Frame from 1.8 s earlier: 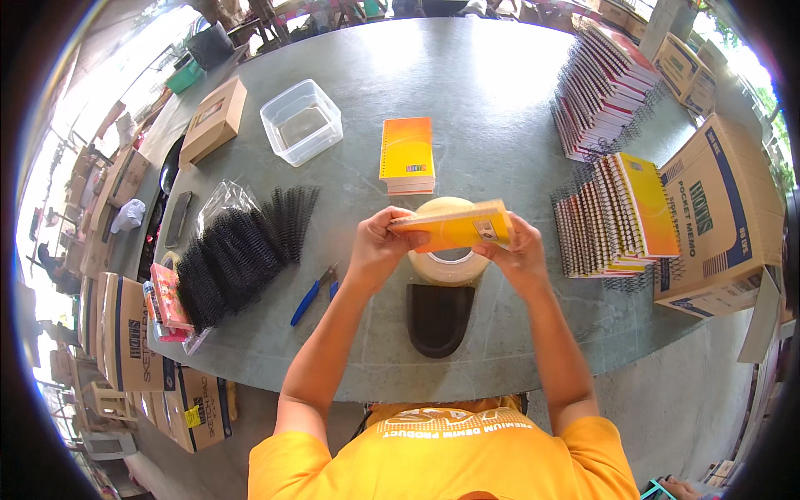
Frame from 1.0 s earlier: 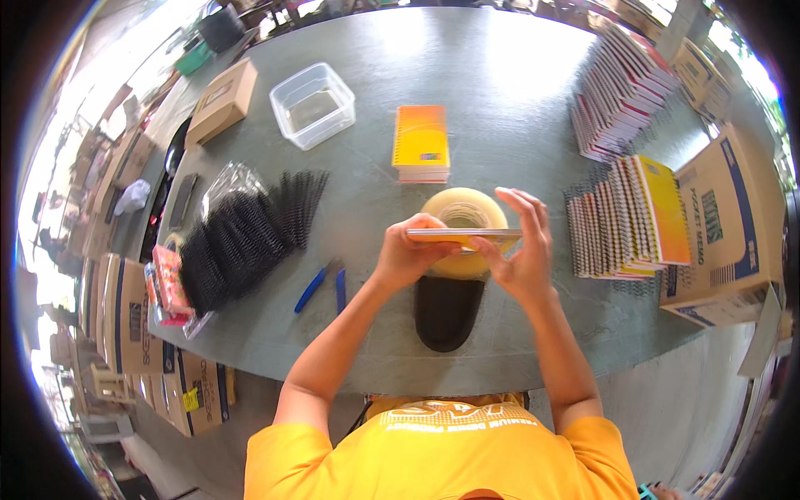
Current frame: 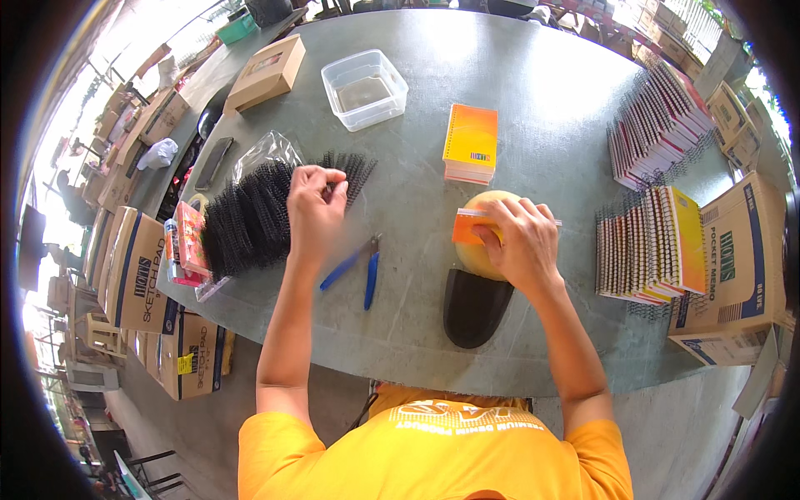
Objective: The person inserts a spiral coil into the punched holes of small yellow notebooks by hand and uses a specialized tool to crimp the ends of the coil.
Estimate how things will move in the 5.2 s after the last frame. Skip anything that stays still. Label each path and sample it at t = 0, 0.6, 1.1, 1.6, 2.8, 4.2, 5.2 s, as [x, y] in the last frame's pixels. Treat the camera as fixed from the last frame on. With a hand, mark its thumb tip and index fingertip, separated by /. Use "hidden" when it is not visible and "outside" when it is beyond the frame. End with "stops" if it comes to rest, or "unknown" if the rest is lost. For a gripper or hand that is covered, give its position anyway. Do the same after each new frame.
yellow-orange pocket notebook: [502, 226] [508, 228] [507, 230] [506, 231] [506, 245] [524, 245] [509, 248]
black spiral coil: [329, 187] [418, 222] [412, 223] [421, 210] [447, 223] [511, 240] [502, 244]
black rounded rubber pad tool: [476, 307] [476, 307] [476, 307] [477, 312] [478, 284] [480, 307] [480, 307]
left hand: [339, 186]/[336, 175] [447, 226]/[447, 218] [441, 229]/[439, 209] [463, 295]/[456, 281] [457, 278]/[486, 261] [498, 244]/[508, 222] [535, 262]/[546, 252]
right hand: [480, 226]/[487, 220] [455, 219]/[472, 220] [462, 224]/[468, 217] [465, 220]/[473, 210] [519, 252]/[514, 234] [522, 255]/[524, 214] [524, 262]/[521, 247]

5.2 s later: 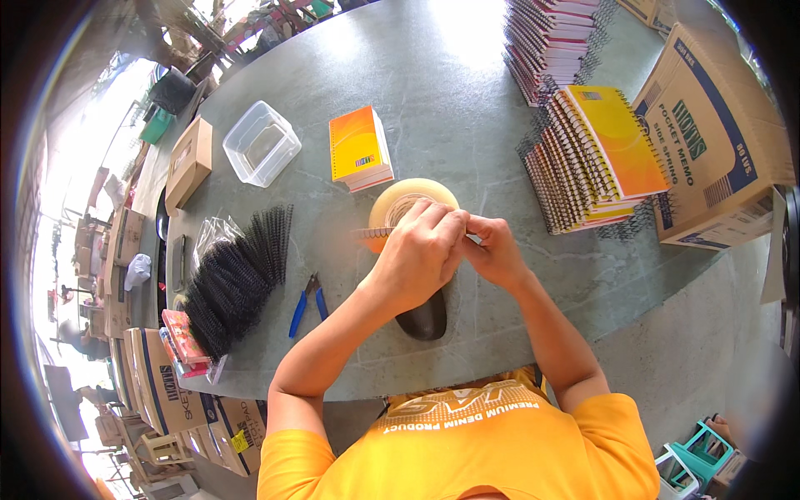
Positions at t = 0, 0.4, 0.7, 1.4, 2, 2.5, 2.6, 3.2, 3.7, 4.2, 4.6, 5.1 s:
yellow-orange pocket notebook: [414, 237] [534, 118] [626, 142] stops
black spiral coil: [415, 232] [517, 123] [604, 139] hidden hidden hidden hidden hidden hidden hidden hidden hidden
left hand: [453, 237]/[458, 222] [336, 227]/[302, 199] [418, 259]/[411, 234] [565, 352]/[585, 339] [662, 421]/[667, 420] [639, 476]/[635, 480] [639, 489]/[634, 494] outside outside outside outside outside
right hand: [452, 237]/[442, 224] [608, 200]/[582, 153] [635, 203]/[630, 161] [652, 273]/[684, 223] [641, 400]/[641, 388] [633, 487]/[635, 484] [634, 493]/[637, 490] outside outside outside unknown

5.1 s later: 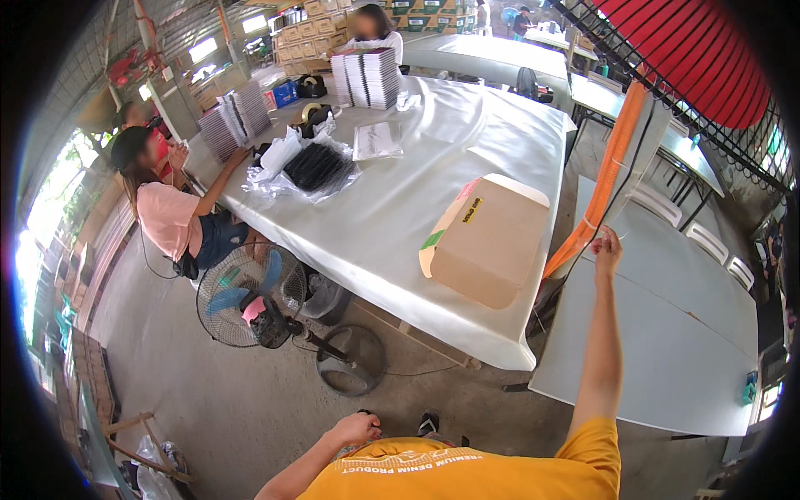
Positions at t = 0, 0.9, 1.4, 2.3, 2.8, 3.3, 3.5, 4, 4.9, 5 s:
left hand: [375, 433]/[374, 426] [370, 441]/[367, 435] [299, 495]/[297, 491] outside outside unknown
right hand: [602, 236]/[598, 230] [558, 325]/[573, 312] [305, 358]/[303, 349] [115, 447]/[114, 445] outside unknown

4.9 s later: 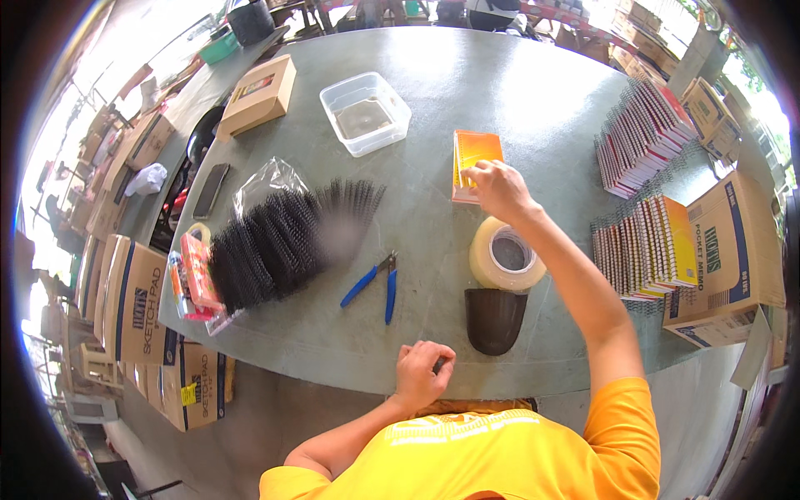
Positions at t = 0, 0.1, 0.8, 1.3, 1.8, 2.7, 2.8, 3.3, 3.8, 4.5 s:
yellow-orange pocket notebook: [478, 157] [475, 153] [500, 238] [506, 230] [507, 225] [509, 223] [511, 224] [512, 221] [504, 222] [507, 231]
black spiral coil: hidden hidden hidden [350, 212] [377, 193] [435, 224] [435, 224] [422, 223] [434, 221] [460, 227]
black rounded rubber pad tool: [495, 320] [495, 320] [495, 320] [495, 320] [495, 320] [495, 320] [495, 320] [495, 320] [497, 322] [467, 214]
left hand: [446, 364]/[447, 361] [444, 357]/[443, 351] [483, 251]/[478, 242] [361, 231]/[353, 220] [378, 210]/[367, 190] [461, 227]/[458, 219] [458, 226]/[455, 216] [450, 242]/[441, 233] [480, 314]/[465, 289] [451, 229]/[464, 196]
right hand: [475, 190]/[466, 176] [489, 179]/[478, 166] [512, 241]/[515, 223] [494, 237]/[485, 227] [490, 225]/[482, 217] [488, 222]/[477, 215] [489, 223]/[477, 215] [474, 219]/[478, 211] [510, 225]/[510, 211] [506, 241]/[502, 228]

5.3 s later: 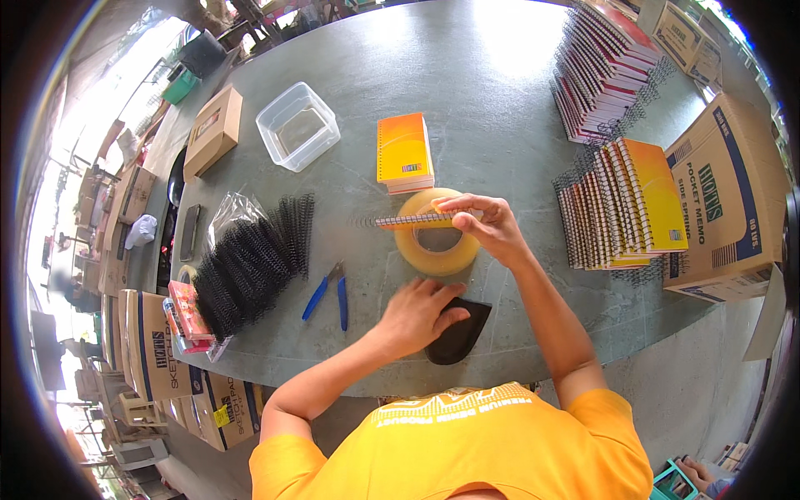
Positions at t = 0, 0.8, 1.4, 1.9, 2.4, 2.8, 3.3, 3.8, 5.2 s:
yellow-orange pocket notebook: [429, 221] [439, 219] [438, 227] [439, 222] [398, 237] [416, 242] [677, 187] [657, 200] [658, 192]
yellow-orange pocket notebook: [402, 146] [402, 146] [402, 146] [402, 146] [402, 146] [402, 146] [402, 146] [402, 146] [446, 219]
black spiral coil: [408, 220] [435, 214] [439, 220] [448, 219] [436, 247] [439, 255] [700, 189] [679, 203] [680, 195]
left hand: [458, 314]/[456, 291] [462, 224]/[455, 203] [484, 231]/[482, 213] [474, 231]/[467, 223] [437, 237]/[428, 231] [395, 247]/[384, 230] [441, 281]/[442, 267] [446, 278]/[447, 270] [434, 237]/[426, 220]
right hand: [448, 223]/[440, 206] [472, 225]/[470, 214] [475, 229]/[473, 216] [466, 231]/[467, 220] [457, 239]/[443, 232] [463, 263]/[456, 279] [693, 216]/[695, 200] [680, 218]/[683, 198] [463, 232]/[465, 205]

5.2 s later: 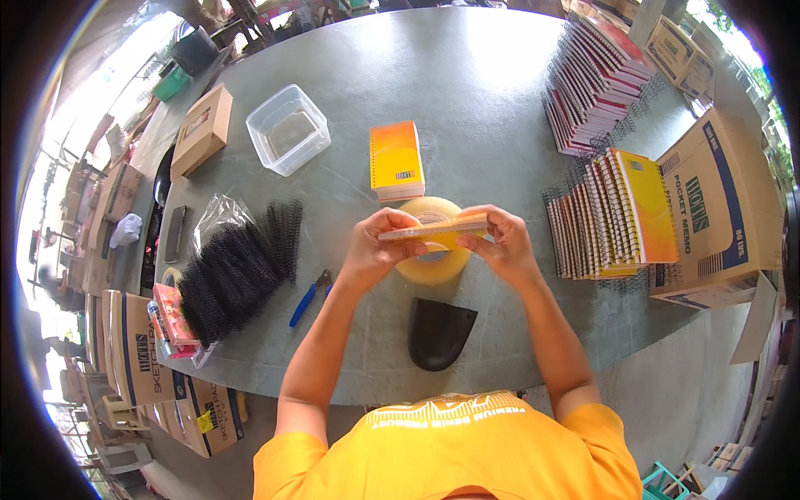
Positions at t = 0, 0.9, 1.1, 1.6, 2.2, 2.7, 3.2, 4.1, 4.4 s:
yellow-orange pocket notebook: [434, 229] [440, 254] [436, 225] [440, 216] [433, 223] [438, 225] [436, 228] [434, 228] [428, 228]
black spiral coil: hidden [294, 238] [327, 252] [309, 220] [331, 227] [357, 218] [351, 242] [338, 244] [350, 243]
black rounded rubber pad tool: [440, 334] [440, 334] [440, 334] [440, 334] [440, 334] [440, 334] [440, 334] [440, 334] [430, 315]
left hand: [423, 247]/[415, 230] [313, 250]/[303, 241] [316, 271]/[306, 262] [316, 241]/[304, 237] [332, 248]/[336, 237] [357, 232]/[355, 217] [369, 241]/[365, 232] [380, 248]/[371, 238] [419, 317]/[409, 289]
right hand: [452, 243]/[454, 216] [422, 259]/[424, 257] [427, 234]/[425, 226] [422, 227]/[415, 220] [413, 227]/[411, 226] [410, 229]/[408, 224] [407, 229]/[397, 221] [387, 236]/[389, 221] [416, 227]/[419, 218]

